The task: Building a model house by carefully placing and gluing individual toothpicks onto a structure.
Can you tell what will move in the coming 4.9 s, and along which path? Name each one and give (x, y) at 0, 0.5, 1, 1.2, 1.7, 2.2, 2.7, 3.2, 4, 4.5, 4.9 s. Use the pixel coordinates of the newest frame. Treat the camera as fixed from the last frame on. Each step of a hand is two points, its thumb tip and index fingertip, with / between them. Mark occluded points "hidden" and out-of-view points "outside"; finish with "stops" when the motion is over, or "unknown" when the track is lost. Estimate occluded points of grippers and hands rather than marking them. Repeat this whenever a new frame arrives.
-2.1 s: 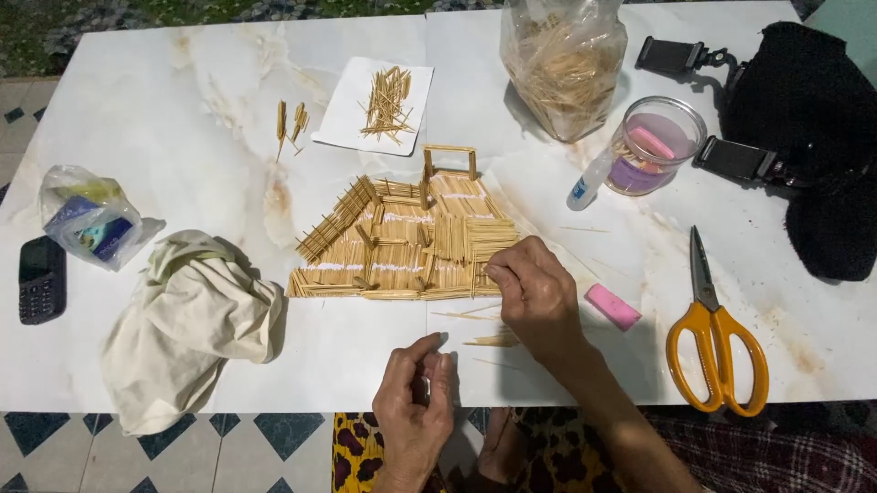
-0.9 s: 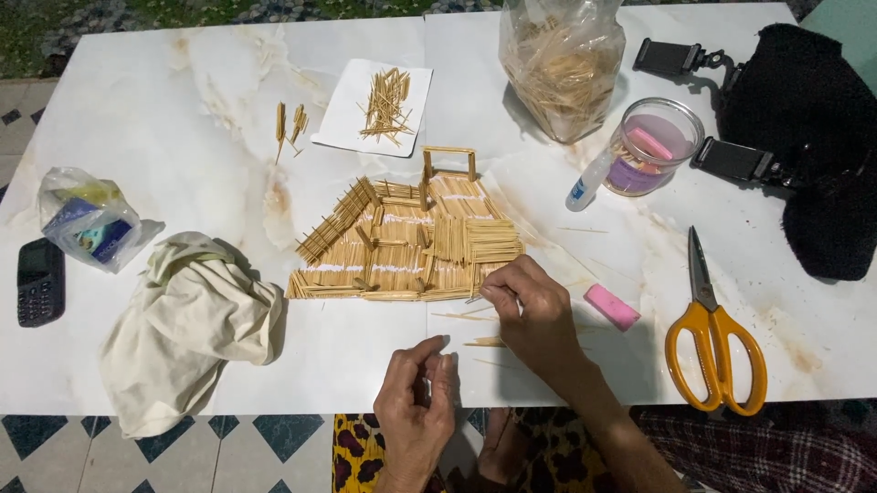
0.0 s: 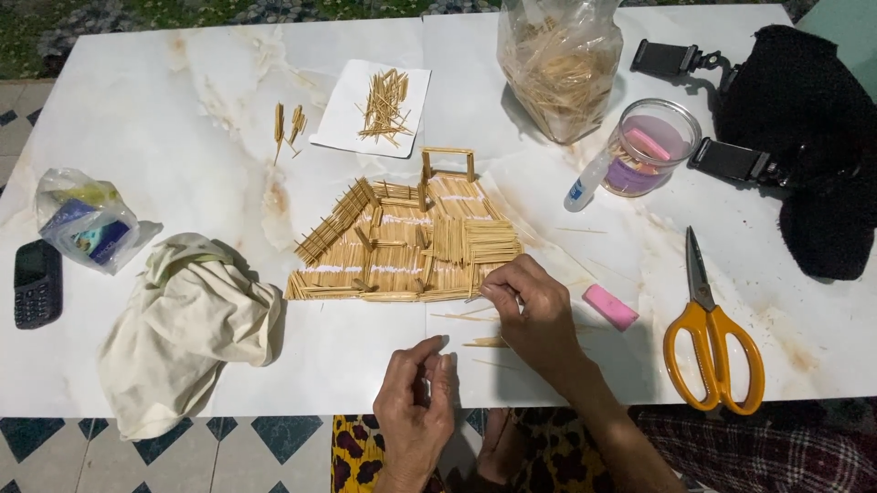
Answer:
thin wooden toothpick: (476, 297) (475, 296) (502, 271) (488, 264) (477, 264) (477, 264) (483, 338) (490, 428) (507, 321) (465, 266) (461, 265)
left hand: (446, 360)/(443, 341) (445, 359)/(442, 340) (446, 362)/(440, 342) (443, 362)/(439, 341) (442, 360)/(439, 341) (445, 360)/(440, 342) (463, 371)/(449, 334) (484, 408)/(496, 392) (447, 361)/(441, 321) (449, 344)/(450, 312) (442, 344)/(442, 312)
right hand: (490, 286)/(488, 295) (489, 284)/(488, 291) (516, 263)/(512, 273) (503, 260)/(498, 261) (491, 254)/(487, 260) (493, 255)/(488, 262) (511, 321)/(508, 342) (506, 432)/(499, 462) (512, 328)/(504, 333) (480, 275)/(478, 285) (476, 275)/(470, 283)

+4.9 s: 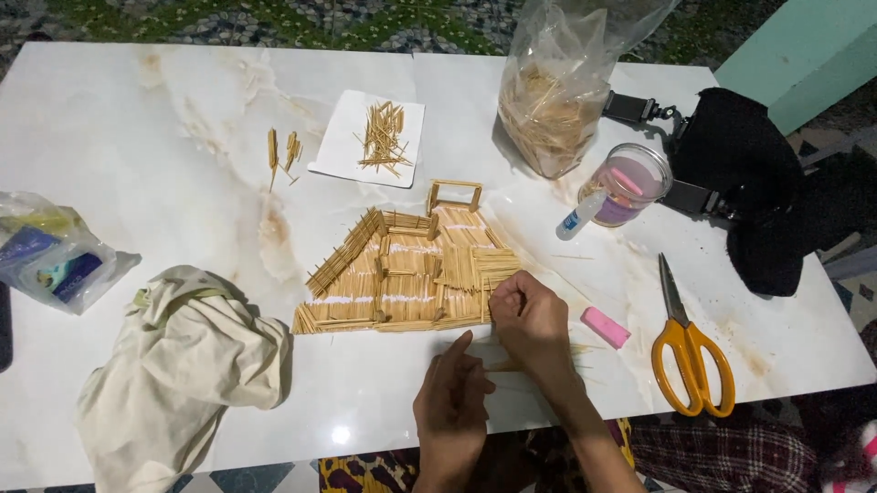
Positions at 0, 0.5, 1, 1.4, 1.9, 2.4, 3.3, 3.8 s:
left hand: (473, 371)/(470, 339) (475, 371)/(469, 341) (480, 369)/(478, 338) (485, 372)/(476, 337) (488, 370)/(479, 337) (489, 370)/(479, 337) (537, 385)/(538, 363) (509, 391)/(528, 377)
right hand: (501, 302)/(496, 310) (517, 305)/(512, 316) (515, 329)/(499, 308) (508, 329)/(495, 316) (507, 331)/(497, 316) (523, 330)/(511, 324) (560, 368)/(559, 368) (596, 369)/(578, 365)

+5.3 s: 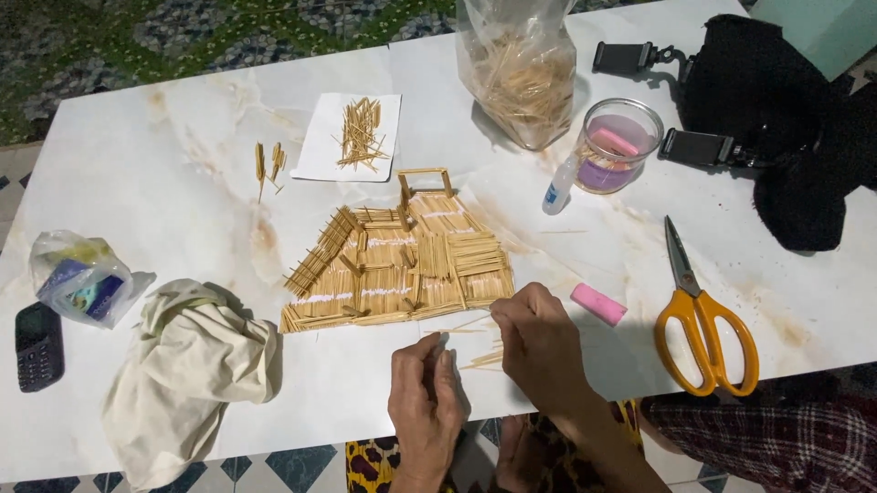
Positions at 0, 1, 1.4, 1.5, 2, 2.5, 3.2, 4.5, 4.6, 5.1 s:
thin wooden toothpick: (485, 311) (476, 305) (478, 304) (491, 311) (486, 363) (483, 302) (470, 270) hidden hidden hidden
left hand: (447, 358)/(439, 339) (444, 357)/(439, 339) (442, 356)/(436, 339) (444, 360)/(440, 338) (459, 372)/(472, 376) (471, 356)/(474, 327) (449, 355)/(448, 333) stops
right hand: (502, 312)/(492, 318) (495, 305)/(482, 311) (497, 306)/(482, 312) (504, 310)/(497, 320) (495, 365)/(489, 353) (481, 287)/(484, 297) (474, 253)/(467, 260) (497, 291)/(469, 287) stops

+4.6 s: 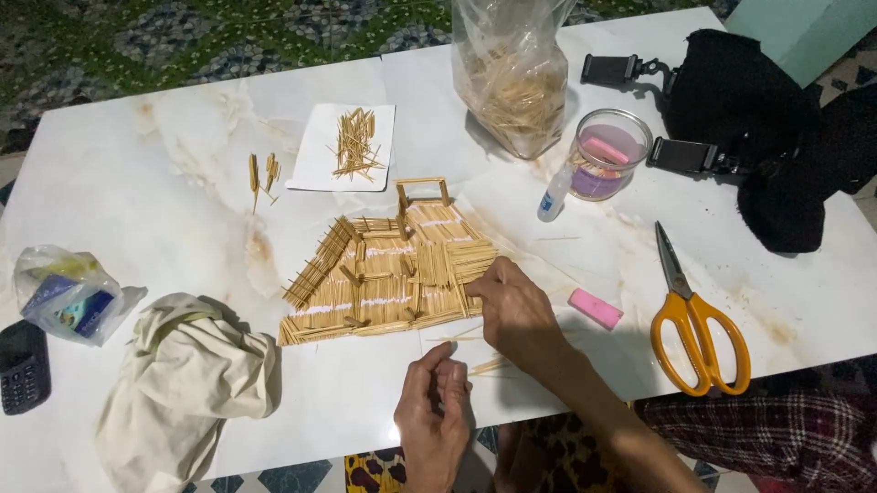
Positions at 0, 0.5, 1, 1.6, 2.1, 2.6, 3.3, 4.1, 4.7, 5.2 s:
thin wooden toothpick: hidden hidden hidden hidden (535, 355) (521, 335) (470, 329) (473, 338) (481, 328) (499, 320)
left hand: (457, 369)/(450, 347) (456, 367)/(449, 346) (487, 382)/(479, 354) (501, 382)/(499, 372) (493, 384)/(494, 373) (466, 385)/(483, 383) (472, 382)/(473, 364) (475, 390)/(477, 371) (459, 378)/(460, 360) (484, 378)/(479, 353)
right hand: (489, 295)/(468, 294) (493, 296)/(467, 290) (533, 358)/(526, 339) (563, 353)/(549, 369) (554, 351)/(551, 367) (547, 342)/(535, 327) (494, 331)/(485, 332) (490, 341)/(481, 338) (499, 327)/(494, 318) (519, 319)/(503, 315)

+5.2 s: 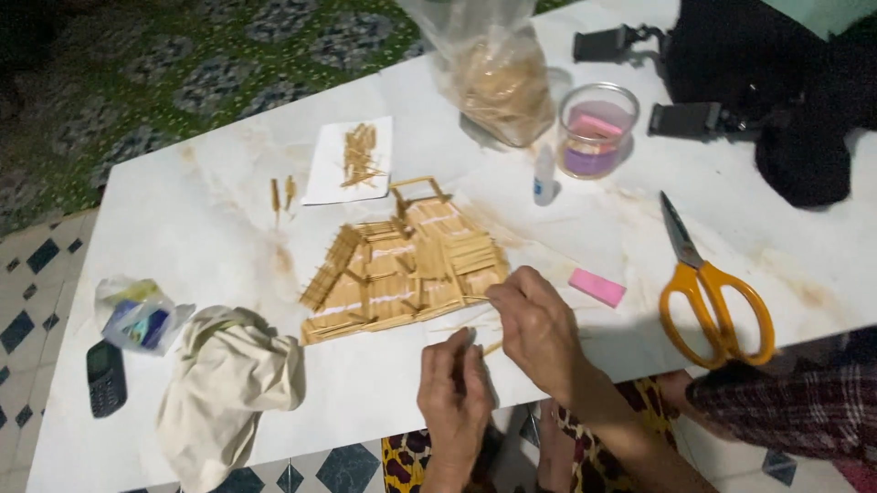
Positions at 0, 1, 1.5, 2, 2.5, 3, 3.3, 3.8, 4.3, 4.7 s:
thin wooden toothpick: (481, 297) (488, 297) (485, 299) (484, 299) (486, 300) (478, 304) (470, 304) (477, 319) hidden hidden
left hand: (473, 354)/(468, 331) (477, 348)/(473, 331) (480, 349)/(476, 330) (479, 349)/(474, 330) (477, 349)/(472, 329) (471, 353)/(468, 332) (465, 353)/(462, 333) (461, 357)/(453, 332) (446, 386)/(458, 400) (454, 403)/(465, 399)
right hand: (500, 295)/(484, 292) (522, 300)/(499, 298) (505, 296)/(494, 300) (504, 298)/(495, 299) (504, 299)/(495, 300) (494, 306)/(484, 299) (487, 304)/(475, 298) (492, 324)/(483, 317) (480, 405)/(479, 412) (454, 396)/(458, 407)

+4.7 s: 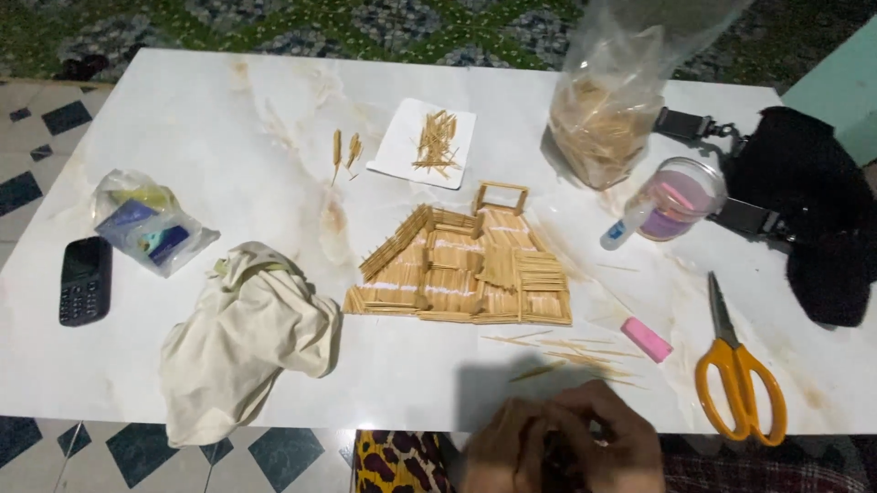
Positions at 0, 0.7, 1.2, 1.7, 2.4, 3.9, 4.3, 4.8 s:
thin wooden toothpick: hidden (528, 336) (619, 375) (631, 423) (613, 387) (538, 289) (550, 303) hidden
left hand: (540, 423)/(550, 420) (518, 364)/(523, 365) (546, 345)/(543, 328) (608, 337)/(605, 334) (607, 404)/(616, 405) (529, 374)/(522, 353) stops
right hand: (540, 415)/(550, 428) (533, 349)/(536, 338) (638, 379)/(635, 376) (636, 414)/(638, 410) (620, 384)/(616, 377) (558, 278)/(548, 282) (580, 308)/(558, 297) (568, 307)/(546, 303)

